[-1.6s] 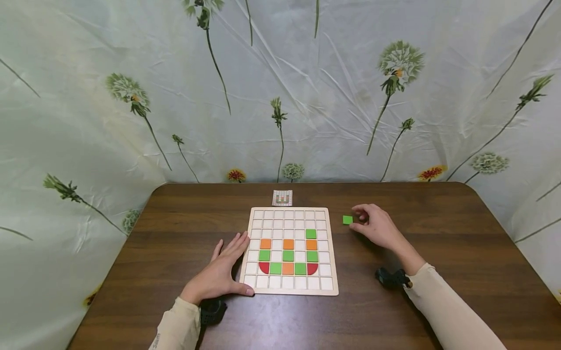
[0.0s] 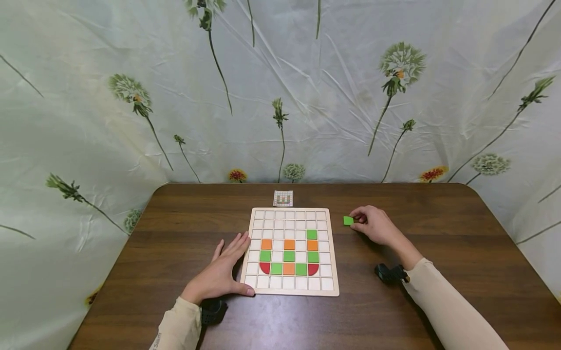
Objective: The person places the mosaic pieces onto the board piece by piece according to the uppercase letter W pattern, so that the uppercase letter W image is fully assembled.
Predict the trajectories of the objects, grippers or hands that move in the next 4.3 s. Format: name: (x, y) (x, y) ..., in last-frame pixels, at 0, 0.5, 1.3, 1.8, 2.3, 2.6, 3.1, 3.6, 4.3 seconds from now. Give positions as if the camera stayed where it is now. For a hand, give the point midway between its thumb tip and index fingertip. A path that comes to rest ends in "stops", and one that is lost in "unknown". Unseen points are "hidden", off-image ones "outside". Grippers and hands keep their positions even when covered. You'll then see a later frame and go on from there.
green square mosaic tile: (348, 221) (344, 219) (321, 225) (301, 227) (288, 229) (281, 231) (273, 233) (268, 233) (268, 234)
right hand: (350, 222) (345, 222) (321, 227) (300, 230) (286, 232) (280, 234) (272, 234) (267, 235) (274, 230)

